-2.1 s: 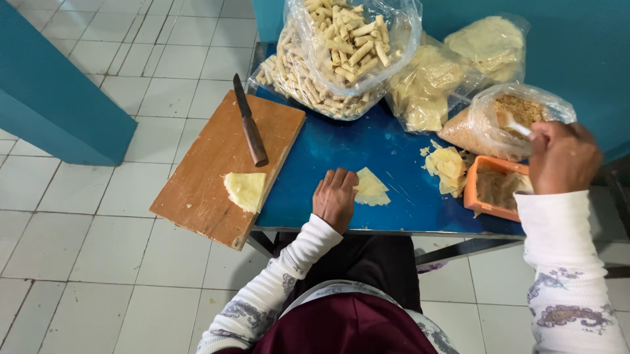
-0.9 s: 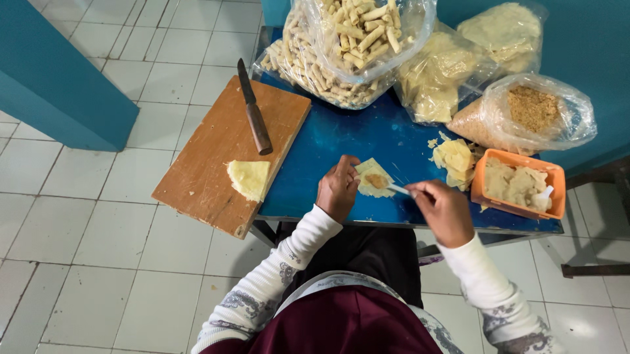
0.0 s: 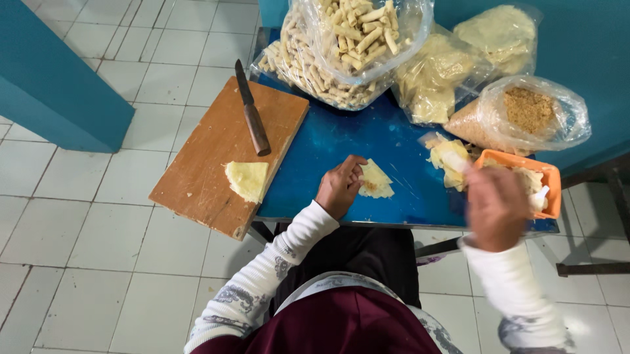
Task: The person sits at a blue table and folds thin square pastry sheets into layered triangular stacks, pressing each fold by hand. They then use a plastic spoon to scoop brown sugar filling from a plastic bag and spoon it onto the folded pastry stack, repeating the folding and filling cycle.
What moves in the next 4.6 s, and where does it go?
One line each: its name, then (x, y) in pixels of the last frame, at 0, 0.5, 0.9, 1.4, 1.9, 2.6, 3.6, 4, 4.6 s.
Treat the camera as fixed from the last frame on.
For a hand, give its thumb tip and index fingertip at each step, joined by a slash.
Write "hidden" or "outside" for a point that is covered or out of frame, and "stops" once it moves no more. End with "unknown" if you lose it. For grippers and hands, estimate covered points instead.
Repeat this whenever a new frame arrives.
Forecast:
white plastic filling spoon: (449, 157) (529, 131) stops
thin pastry wrapper for a roll: (374, 180) (374, 180) (373, 182) (371, 182) (372, 178) (370, 180) (368, 174) (366, 170) (393, 153)
left hand: (362, 181)/(365, 161) (364, 197)/(367, 171) (365, 198)/(367, 173) (367, 201)/(369, 178) (369, 177)/(370, 174) (373, 181)/(367, 177) (361, 193)/(365, 182) (355, 195)/(365, 186) (355, 182)/(355, 169)
right hand: (473, 179)/(469, 171) (464, 144)/(464, 148) (388, 199)/(395, 187) (382, 197)/(377, 190) (380, 183)/(380, 179) (376, 184)/(377, 181) (388, 185)/(376, 164) (379, 175)/(371, 161) (403, 154)/(393, 145)

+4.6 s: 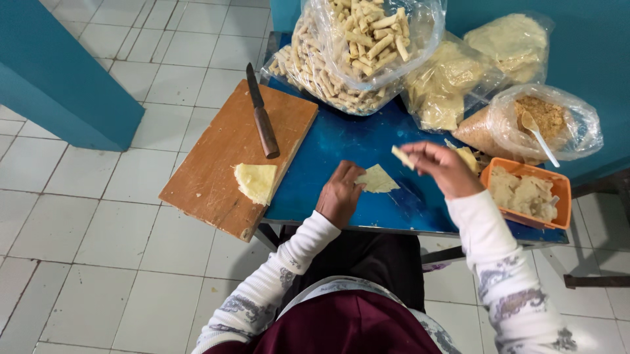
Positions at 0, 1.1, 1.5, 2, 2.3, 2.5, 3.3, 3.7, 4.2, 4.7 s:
white plastic filling spoon: (538, 138) (531, 138) (537, 145) (553, 133) (548, 130) (513, 147) (389, 202) (391, 202) (475, 174) (496, 163)
thin pastry wrapper for a roll: (377, 180) (388, 198) (376, 198) stops
left hand: (363, 185)/(363, 171) (378, 186)/(374, 186) (360, 193)/(357, 193) (353, 198)/(353, 182) (355, 200)/(354, 181) (355, 201)/(355, 181) (362, 199)/(360, 180) (360, 198)/(360, 181) (369, 216)/(368, 187) (373, 211)/(370, 190)
right hand: (410, 157)/(400, 148) (548, 152)/(548, 146) (559, 157)/(554, 152) (581, 149)/(573, 144) (573, 148)/(564, 141) (535, 159)/(530, 151) (412, 208)/(406, 202) (419, 210)/(409, 203) (495, 183)/(496, 187) (510, 138)/(501, 139)

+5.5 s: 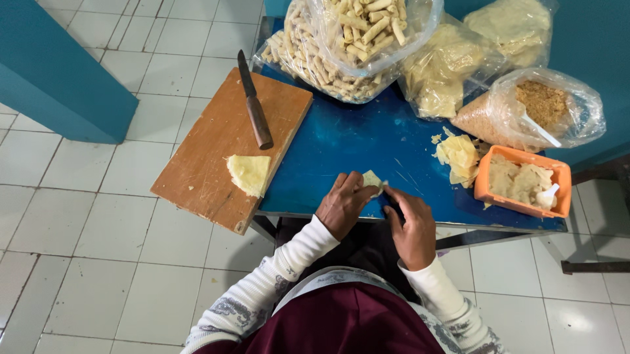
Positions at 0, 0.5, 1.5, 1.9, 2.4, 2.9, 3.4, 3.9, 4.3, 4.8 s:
thin pastry wrapper for a roll: (372, 183) (369, 187) (369, 187) (368, 184) (366, 184) (370, 182) (364, 174) (371, 181) (366, 182) (350, 194)
left hand: (370, 200)/(378, 191) (367, 203)/(366, 182) (368, 195)/(363, 187) (370, 186)/(365, 182) (367, 191)/(366, 180) (366, 181)/(365, 175) (357, 172)/(361, 163) (367, 177)/(370, 166) (362, 181)/(364, 173) (319, 187)/(304, 165)
right hand: (385, 208)/(387, 187) (378, 197)/(377, 190) (372, 193)/(374, 186) (371, 188)/(374, 186) (373, 189)/(373, 180) (384, 186)/(378, 178) (379, 183)/(373, 175) (382, 183)/(375, 179) (379, 190)/(377, 174) (360, 197)/(357, 187)

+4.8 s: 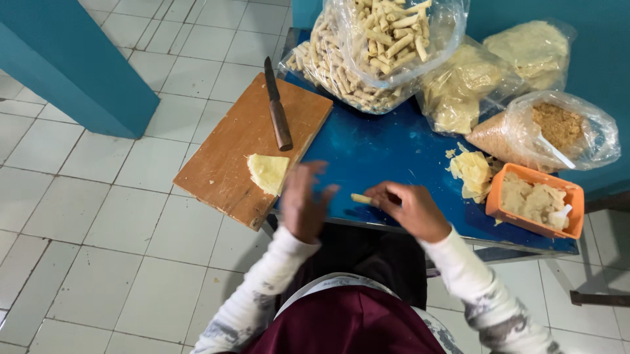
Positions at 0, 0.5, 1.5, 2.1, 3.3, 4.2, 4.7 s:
wedge-shaped stack of pastry sheets: (268, 172) (268, 174) (374, 174) (376, 176) (372, 175) (366, 180) (370, 184)
left hand: (334, 190)/(322, 168) (271, 165)/(255, 155) (382, 169)/(374, 159) (377, 177)/(375, 167) (372, 172)/(366, 170) (358, 173)/(356, 172) (364, 178)/(359, 175)
right hand: (372, 203)/(370, 194) (394, 138)/(387, 122) (387, 177)/(387, 173) (386, 170)/(382, 174) (384, 184)/(391, 170) (405, 155)/(402, 153) (404, 179)/(401, 170)

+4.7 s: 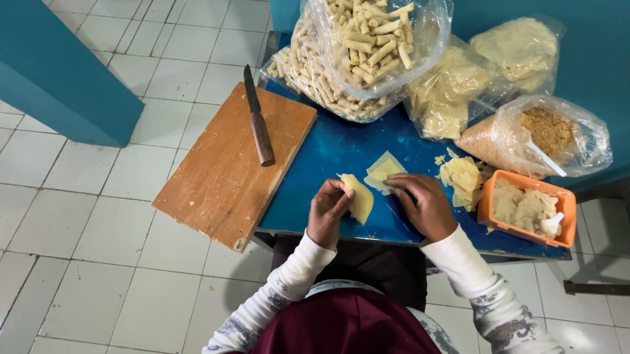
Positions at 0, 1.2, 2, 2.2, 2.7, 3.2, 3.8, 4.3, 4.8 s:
wedge-shaped stack of pastry sheets: (358, 198) (348, 190) (349, 188) (356, 186) (366, 184) (363, 195) (349, 188) (357, 190) (366, 197)
thin translucent pastry sheet: hidden hidden hidden hidden hidden (378, 190) (385, 186) (388, 181) (388, 181)
left hand: (352, 192)/(347, 188) (338, 186)/(337, 186) (339, 183)/(338, 183) (344, 182)/(344, 181) (355, 186)/(359, 191) (366, 191)/(358, 188) (342, 182)/(335, 181) (359, 180)/(347, 179) (371, 188)/(365, 182)
right hand: (393, 191)/(390, 182) (400, 190)/(393, 181) (395, 195)/(388, 184) (389, 199)/(386, 188) (374, 195)/(378, 189) (389, 190)/(385, 189) (399, 197)/(391, 191) (386, 208)/(384, 194) (380, 196)/(378, 198)

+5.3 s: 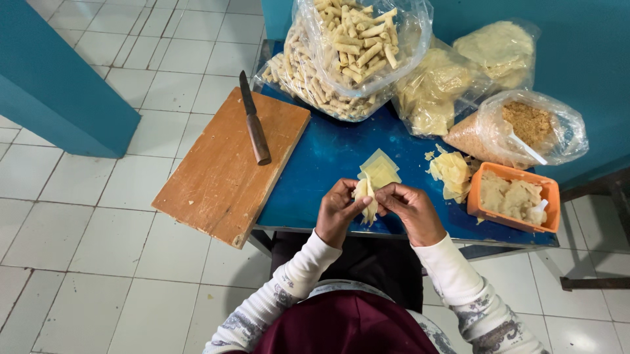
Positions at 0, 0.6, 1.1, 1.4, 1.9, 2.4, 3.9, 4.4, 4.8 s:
wedge-shaped stack of pastry sheets: (365, 198) (366, 198) (367, 201) (366, 202) (366, 202) (365, 201) (363, 201) (349, 199) (346, 196)
thin translucent pastry sheet: hidden hidden hidden hidden hidden (377, 202) (388, 194) stops
thin translucent pastry sheet: hidden hidden hidden hidden hidden hidden hidden (405, 183) (386, 203)
left hand: (367, 196)/(364, 187) (368, 203)/(360, 196) (365, 203)/(361, 199) (363, 202)/(363, 200) (366, 206)/(361, 205) (359, 204)/(355, 204) (361, 203)/(360, 205) (332, 194)/(334, 198) (328, 196)/(330, 198)
right hand: (380, 194)/(375, 201) (377, 201)/(375, 201) (370, 202)/(374, 197) (371, 203)/(375, 200) (370, 205)/(375, 199) (390, 193)/(383, 192) (361, 208)/(367, 200) (413, 184)/(411, 178) (390, 217)/(385, 209)

